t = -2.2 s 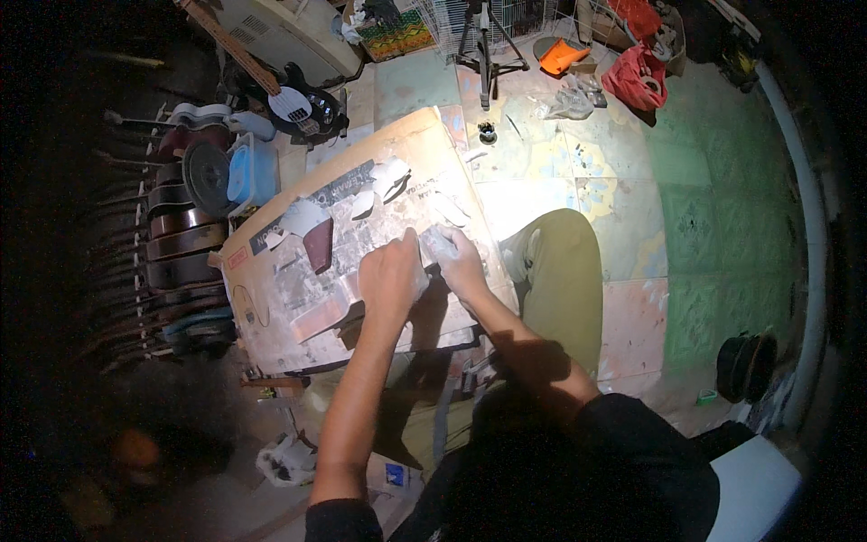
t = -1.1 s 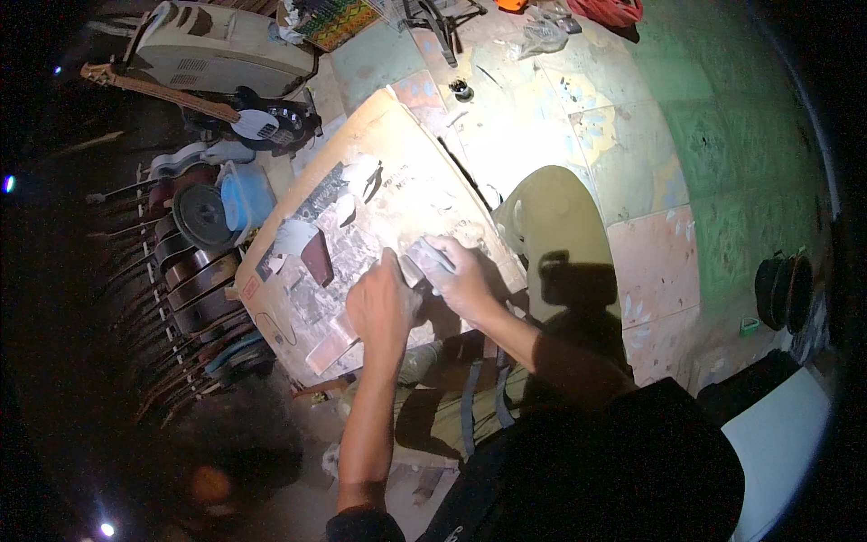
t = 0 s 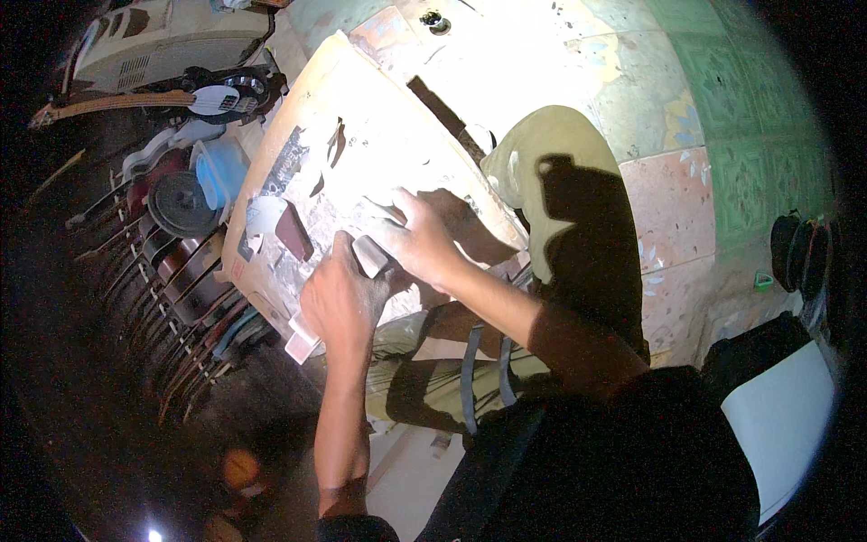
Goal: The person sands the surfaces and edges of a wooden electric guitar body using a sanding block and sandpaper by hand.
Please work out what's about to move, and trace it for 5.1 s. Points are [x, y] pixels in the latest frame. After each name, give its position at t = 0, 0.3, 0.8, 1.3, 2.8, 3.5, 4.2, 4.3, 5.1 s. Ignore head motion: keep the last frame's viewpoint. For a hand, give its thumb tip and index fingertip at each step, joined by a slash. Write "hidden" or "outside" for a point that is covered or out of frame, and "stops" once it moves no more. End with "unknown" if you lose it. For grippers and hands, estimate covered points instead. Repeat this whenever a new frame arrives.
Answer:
wooden guitar body: [349, 285] [349, 284] [342, 289] [318, 371] [310, 390] [239, 310] [275, 280] [275, 282] [275, 296]
gray sanding block: [381, 225] [384, 229] [467, 184] [376, 331] [432, 362] [403, 316] [409, 202] [375, 181] [287, 203]
left hand: [381, 273]/[345, 258] [388, 276]/[350, 257] [334, 330]/[295, 315] [309, 399]/[274, 388] [294, 391]/[241, 367] [293, 320]/[243, 317] [307, 312]/[275, 291] [308, 310]/[275, 292] [308, 316]/[281, 299]
right hand: [375, 232]/[373, 211] [379, 231]/[379, 207] [442, 207]/[446, 159] [370, 343]/[358, 289] [430, 374]/[418, 334] [401, 291]/[372, 298] [398, 215]/[396, 166] [360, 205]/[361, 148] [324, 217]/[273, 218]

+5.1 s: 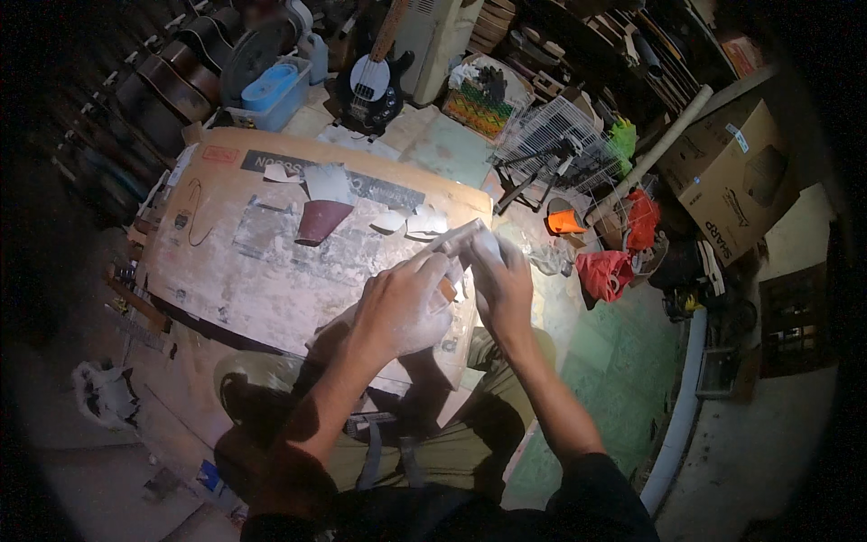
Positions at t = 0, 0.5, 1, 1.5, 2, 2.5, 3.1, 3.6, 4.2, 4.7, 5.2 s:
gray sanding block: [486, 248] [474, 236] [475, 235] [487, 234] [498, 244] [498, 244] [499, 229] [492, 248] [484, 248] [491, 247] [505, 242]
right hand: [472, 273]/[475, 241] [469, 260]/[469, 231] [470, 266]/[466, 234] [476, 262]/[476, 233] [483, 275]/[481, 241] [491, 265]/[493, 232] [487, 256]/[486, 224] [491, 260]/[493, 231] [481, 247]/[484, 223] [489, 260]/[492, 239] [488, 258]/[496, 243]

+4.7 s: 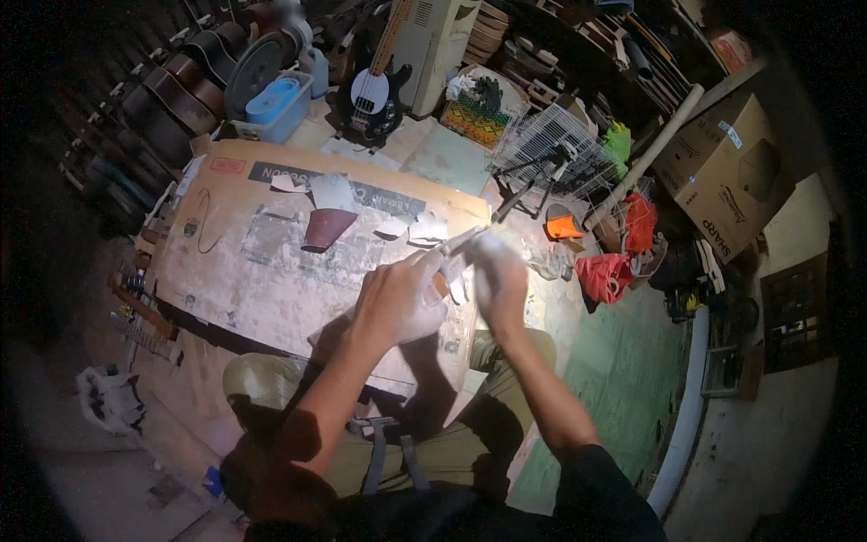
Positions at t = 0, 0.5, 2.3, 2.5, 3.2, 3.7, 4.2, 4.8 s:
wooden guitar body: [438, 263] [437, 265] [449, 267] [433, 274] [446, 304] [451, 282] [450, 286] [439, 295]
gray sanding block: [489, 248] [502, 243] [443, 348] [443, 348] [443, 348] [443, 348] [443, 348] hidden
small gray sandpaper piece: hidden hidden hidden hidden hidden [419, 338] [467, 324] [479, 364]
left hand: [437, 302]/[438, 276] [441, 298]/[441, 271] [414, 303]/[422, 272] [415, 311]/[423, 280] [436, 355]/[447, 321] [422, 322]/[431, 287] [435, 319]/[440, 286] [450, 326]/[450, 300]
right hand: [489, 262]/[491, 241] [488, 260]/[495, 246] [481, 264]/[486, 243] [456, 260]/[457, 245] [474, 295]/[475, 271] [420, 335]/[424, 336] [476, 309]/[473, 299] [483, 339]/[476, 333]

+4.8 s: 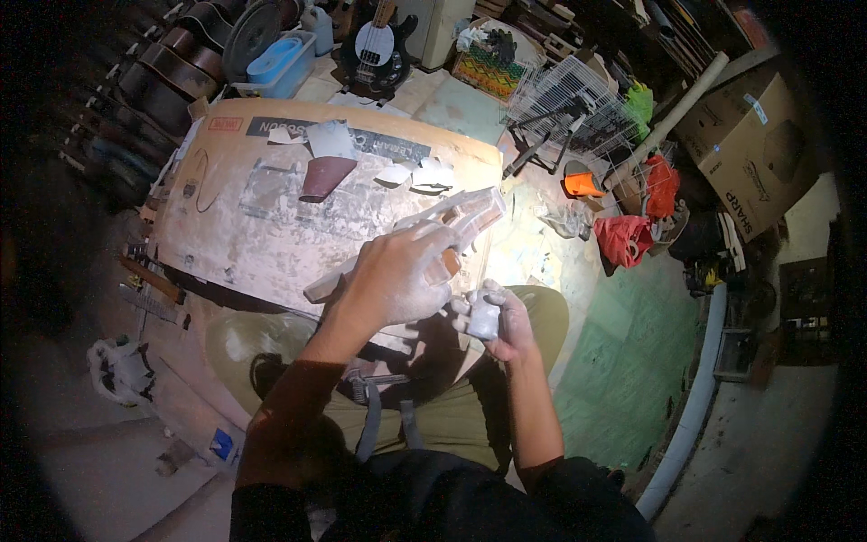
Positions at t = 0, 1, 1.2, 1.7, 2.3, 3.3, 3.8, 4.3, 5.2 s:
wooden guitar body: [433, 237] [420, 216] [424, 213] [424, 214] [424, 215] [425, 215] [426, 214] [426, 214] [421, 218]
small gray sandpaper piece: [484, 318] [502, 221] [503, 219] [486, 236] [486, 234] [500, 219] [492, 222] [512, 224] [504, 202]
left hand: [446, 272]/[446, 243] [435, 263]/[446, 233] [437, 268]/[447, 235] [430, 279]/[444, 239] [430, 275]/[444, 235] [426, 275]/[442, 235] [427, 275]/[441, 235] [430, 269]/[438, 230] [439, 267]/[450, 236]
right hand: [489, 291]/[481, 284] [501, 244]/[495, 214] [506, 241]/[497, 213] [488, 265]/[479, 230] [496, 250]/[490, 221] [498, 238]/[494, 211] [486, 245]/[483, 219] [508, 228]/[514, 219] [498, 214]/[512, 224]

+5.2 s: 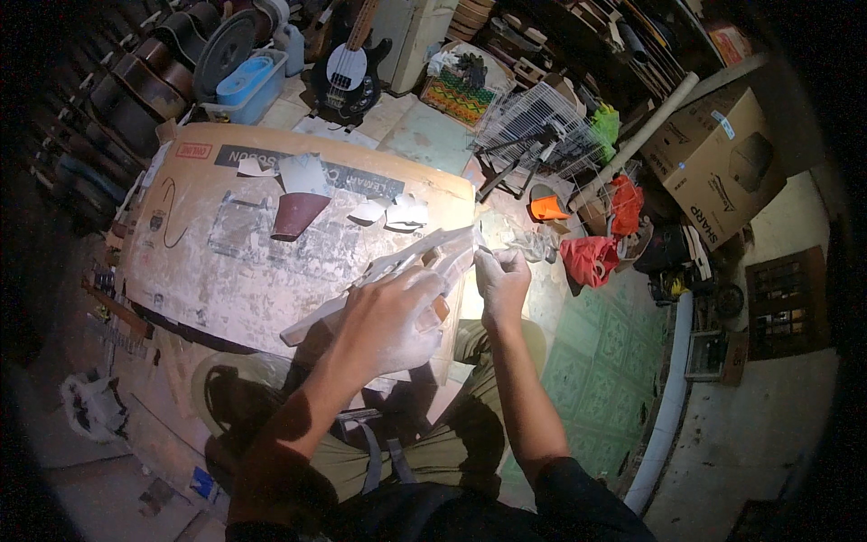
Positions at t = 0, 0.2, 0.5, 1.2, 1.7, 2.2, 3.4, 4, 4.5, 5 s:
small gray sandpaper piece: [482, 244] [483, 242] [470, 256] [468, 253] [481, 243] [480, 245] [467, 264] [480, 236] stops
right hand: [476, 256]/[490, 266] [471, 254]/[484, 265] [462, 261]/[475, 277] [461, 260]/[475, 273] [476, 247]/[489, 263] [474, 251]/[485, 266] [459, 264]/[472, 276] [476, 242]/[487, 258] [474, 232]/[484, 248] [470, 235]/[484, 253]

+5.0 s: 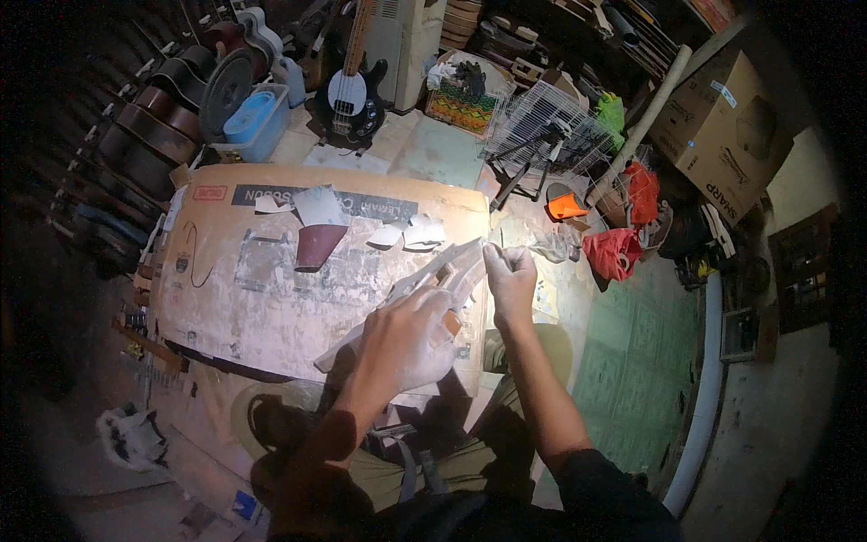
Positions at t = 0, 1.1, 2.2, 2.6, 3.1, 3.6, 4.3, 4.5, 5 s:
wooden guitar body: [428, 287] [448, 289] [449, 337] [457, 339] [460, 342] [458, 340] [450, 336] [449, 332] [453, 339]
small gray sandpaper piece: [492, 245] [444, 307] [463, 340] [438, 367] [474, 348] [468, 348] [460, 340] [453, 337] [420, 351]
left hand: [442, 346]/[447, 306] [424, 339]/[425, 297] [413, 388]/[411, 348] [432, 396]/[431, 353] [434, 392]/[432, 354] [425, 388]/[424, 349] [419, 382]/[413, 341] [417, 376]/[410, 336] [424, 394]/[403, 329]
right hand: [483, 248]/[500, 265] [444, 340]/[436, 293] [467, 375]/[469, 342] [438, 408]/[445, 384] [461, 377]/[468, 352] [462, 380]/[454, 361] [457, 376]/[450, 366] [449, 376]/[439, 363] [435, 400]/[440, 398]

